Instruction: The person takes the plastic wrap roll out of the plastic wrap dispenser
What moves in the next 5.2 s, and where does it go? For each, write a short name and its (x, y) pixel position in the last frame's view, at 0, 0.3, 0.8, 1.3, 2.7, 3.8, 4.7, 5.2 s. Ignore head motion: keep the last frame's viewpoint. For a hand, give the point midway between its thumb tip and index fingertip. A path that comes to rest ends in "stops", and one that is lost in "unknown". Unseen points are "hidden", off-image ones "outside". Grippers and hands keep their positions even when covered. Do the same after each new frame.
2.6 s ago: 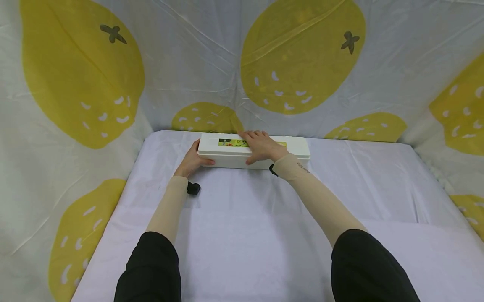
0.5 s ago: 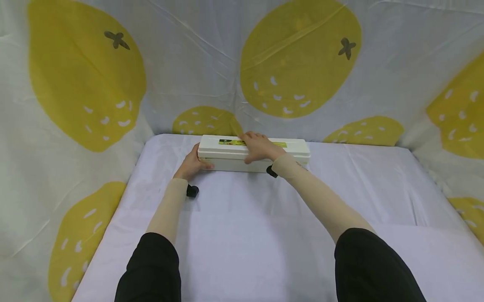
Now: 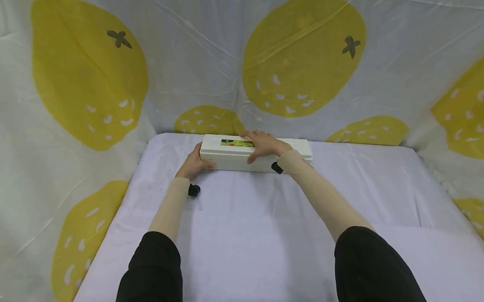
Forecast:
white dispenser lid with yellow-green label: (256, 147) (256, 146) (255, 145) hidden (265, 144) (275, 144) (284, 145) (292, 145)

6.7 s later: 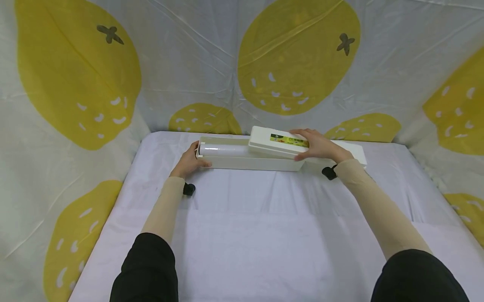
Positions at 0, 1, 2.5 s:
white dispenser lid with yellow-green label: (306, 147) (322, 150) (337, 152)
right hand: (298, 145) (313, 146) (327, 149)

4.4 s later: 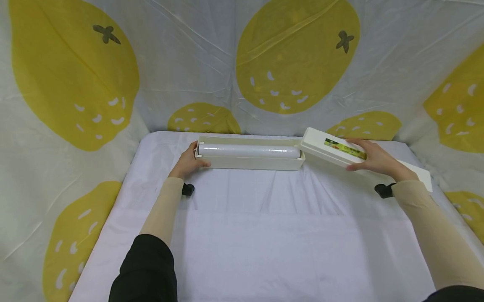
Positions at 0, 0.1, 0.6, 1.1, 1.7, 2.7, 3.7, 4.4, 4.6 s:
white dispenser lid with yellow-green label: (364, 159) (365, 159) (371, 162) (374, 165) (377, 169) (375, 178) (372, 181) stops
right hand: (352, 154) (353, 154) (360, 157) (363, 159) (366, 162) (365, 171) (363, 175) (358, 160) (352, 157)

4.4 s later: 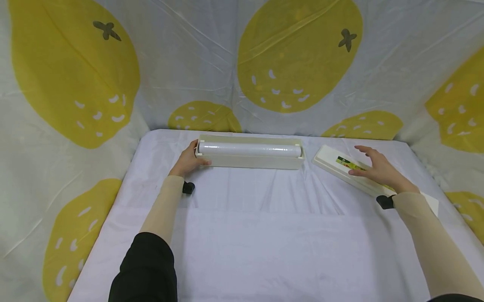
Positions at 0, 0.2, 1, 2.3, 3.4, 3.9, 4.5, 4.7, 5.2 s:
right hand: (359, 160) (353, 156) (332, 148) (308, 143) (288, 141) (280, 141) (272, 142) (269, 141) (263, 143)

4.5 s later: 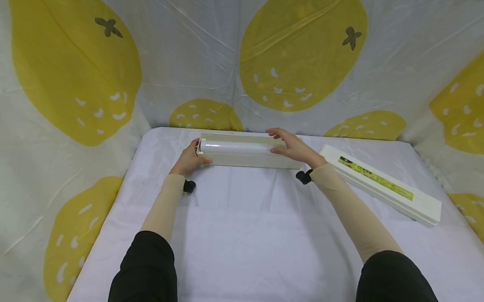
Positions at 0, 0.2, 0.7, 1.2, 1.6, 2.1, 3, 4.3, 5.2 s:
right hand: (273, 141) (271, 141) (265, 142) (259, 144) (254, 145) (250, 148) (249, 149) (249, 144) unknown

